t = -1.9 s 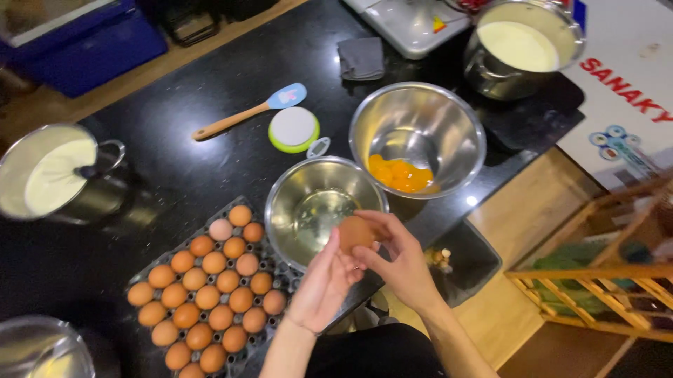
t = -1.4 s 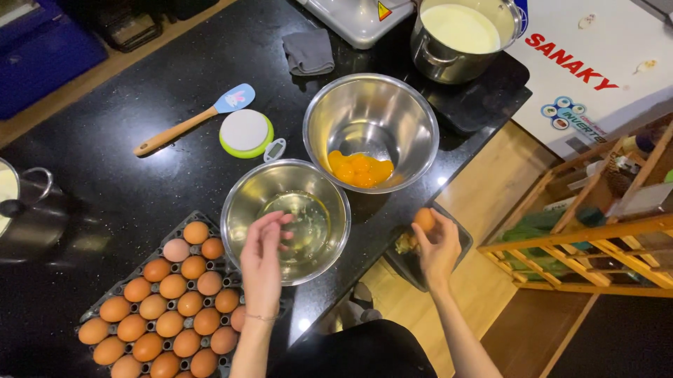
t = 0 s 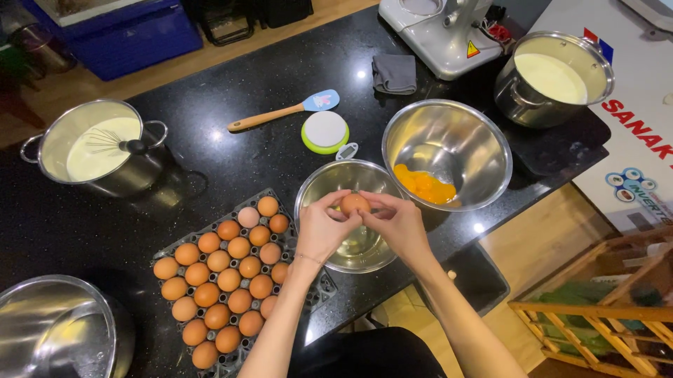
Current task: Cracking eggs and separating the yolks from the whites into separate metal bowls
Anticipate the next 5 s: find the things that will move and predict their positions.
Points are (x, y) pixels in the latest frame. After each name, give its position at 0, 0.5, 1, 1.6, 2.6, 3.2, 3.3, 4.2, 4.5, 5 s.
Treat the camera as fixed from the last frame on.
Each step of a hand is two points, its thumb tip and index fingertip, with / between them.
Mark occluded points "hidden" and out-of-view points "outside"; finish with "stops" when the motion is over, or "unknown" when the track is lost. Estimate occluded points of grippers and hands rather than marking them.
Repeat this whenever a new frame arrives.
brown egg: (354, 205) (357, 198) (349, 184) (350, 186) (329, 184) (351, 190) (345, 190) (348, 190) (342, 189) (330, 215)
left hand: (357, 218)/(351, 196) (352, 202)/(344, 182) (337, 190)/(337, 178) (358, 198)/(335, 173) (338, 199)/(320, 172) (365, 209)/(339, 177) (359, 206)/(333, 176) (360, 205)/(339, 172) (357, 201)/(335, 173) (346, 226)/(329, 204)
right hand: (357, 217)/(360, 194) (368, 208)/(370, 183) (387, 205)/(395, 179) (363, 202)/(375, 178) (375, 199)/(388, 172) (377, 197)/(373, 175) (382, 196)/(382, 174) (364, 206)/(371, 181) (374, 199)/(383, 173) (449, 191)/(444, 183)

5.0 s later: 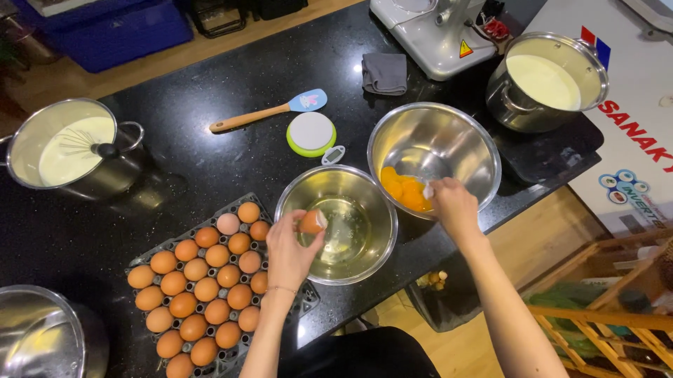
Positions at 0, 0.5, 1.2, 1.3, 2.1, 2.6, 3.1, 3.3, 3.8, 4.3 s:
brown egg: (311, 222) (321, 220) (442, 290) hidden hidden hidden hidden hidden hidden hidden
light brown egg: (248, 212) (248, 212) (248, 212) (243, 210) (464, 260) (419, 240) (329, 222) (322, 220) (324, 217) (318, 209)
left hand: (324, 235)/(307, 212) (331, 239)/(308, 215) (256, 214)/(238, 202) (255, 211)/(238, 200) (331, 227)/(321, 203) (379, 248)/(384, 219) (333, 233)/(328, 206) (327, 232)/(321, 209) (331, 229)/(325, 204) (324, 216)/(309, 192)
right hand: (434, 198)/(429, 189) (317, 232)/(325, 207) (492, 283)/(517, 274) (482, 265)/(489, 255) (451, 260)/(470, 254) (430, 237)/(419, 227) (326, 233)/(337, 206) (324, 230)/(332, 208) (332, 225)/(338, 204) (340, 222)/(348, 196)

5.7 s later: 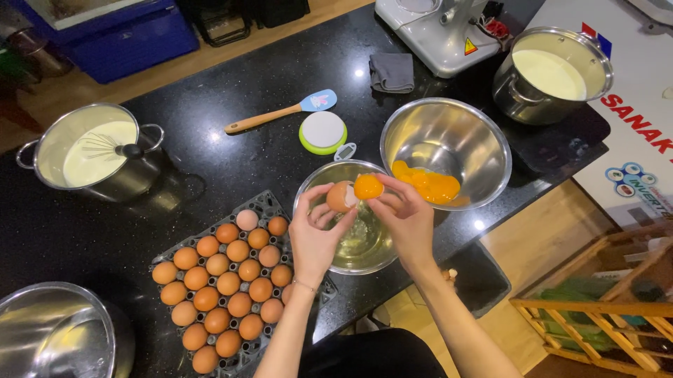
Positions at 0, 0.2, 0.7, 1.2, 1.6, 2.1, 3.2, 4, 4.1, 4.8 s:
light brown egg: (342, 196) (346, 196) (338, 193) (338, 192) (348, 188) (339, 186) (456, 136) hidden hidden hidden
left hand: (362, 214)/(330, 185) (365, 213)/(334, 184) (357, 210)/(325, 180) (351, 211)/(324, 176) (360, 205)/(337, 168) (354, 205)/(326, 171) (463, 154)/(439, 130) (407, 222)/(400, 212) (365, 223)/(358, 215) (288, 232)/(270, 212)
right hand: (367, 203)/(381, 174) (367, 208)/(370, 181) (375, 217)/(377, 196) (361, 205)/(369, 177) (356, 207)/(370, 178) (363, 203)/(374, 175) (475, 142)/(485, 123) (534, 236)/(542, 233) (509, 221)/(501, 224) (354, 236)/(345, 227)

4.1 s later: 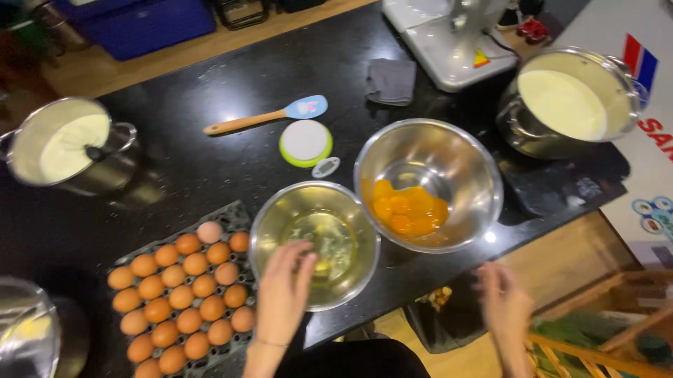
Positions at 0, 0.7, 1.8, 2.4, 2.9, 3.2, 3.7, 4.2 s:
dark brown egg: (240, 242) (234, 237) (384, 276) (304, 248) (304, 242) (304, 238) (299, 233) (293, 228)
left hand: (314, 260)/(312, 247) (243, 252)/(224, 232) (332, 290)/(342, 263) (302, 267)/(304, 237) (302, 257)/(302, 233) (302, 255)/(300, 229) (290, 246)/(288, 217) (289, 247)/(280, 215)
right hand: (488, 268)/(481, 267) (299, 275)/(294, 262) (393, 282)/(392, 267) (295, 263)/(306, 234) (292, 259)/(303, 232) (297, 252)/(308, 228) (302, 246)/(308, 217) (301, 249)/(312, 220)

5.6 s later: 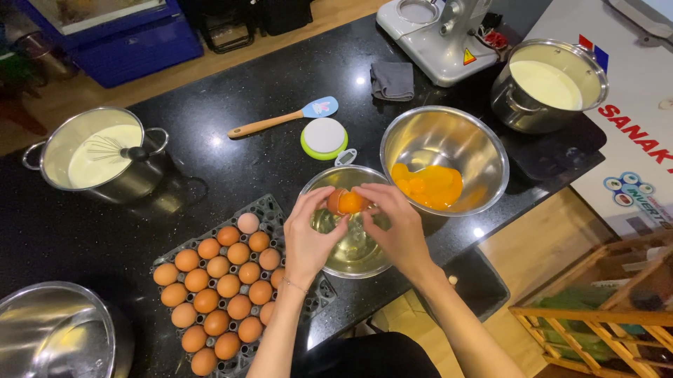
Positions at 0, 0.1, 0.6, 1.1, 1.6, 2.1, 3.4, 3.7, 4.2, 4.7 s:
dark brown egg: (344, 202) (342, 202) (328, 199) (343, 200) (317, 222) (373, 205) hidden hidden hidden hidden
gray cloth: (392, 81) (392, 81) (392, 81) (392, 81) (392, 81) (392, 81) (399, 78) (495, 174) (502, 350) (507, 207)
left hand: (348, 218)/(333, 187) (349, 219)/(334, 188) (337, 216)/(321, 184) (351, 218)/(341, 181) (318, 239)/(315, 215) (394, 217)/(372, 199) (376, 78)/(376, 70) (479, 199)/(455, 175) (487, 371)/(480, 340) (302, 314)/(313, 324)
right hand: (363, 214)/(354, 188) (365, 214)/(354, 190) (374, 221)/(363, 201) (354, 217)/(364, 188) (367, 211)/(376, 186) (462, 188)/(466, 175) unknown

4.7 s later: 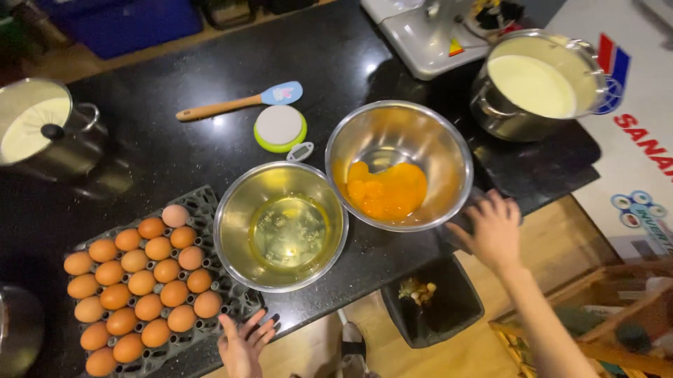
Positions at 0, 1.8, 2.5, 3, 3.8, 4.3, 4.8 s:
pinkish brown egg: (207, 305) (207, 305) (207, 305) (207, 305) (207, 305) (201, 300) (363, 272)
brown egg: (101, 362) (101, 362) (101, 362) (101, 362) (101, 362) (98, 358) (44, 329)
gray cloth: (463, 223) (286, 209) (270, 187) (404, 241) (454, 197) stops
metal bowl of egg whites: (281, 226) hidden hidden (238, 240) (282, 220) stops
right hand: (446, 228)/(467, 212) (269, 226)/(243, 204) (251, 214)/(227, 184) (412, 257)/(401, 240) (273, 277)/(266, 259) (208, 313)/(188, 295) (353, 284)/(376, 260)

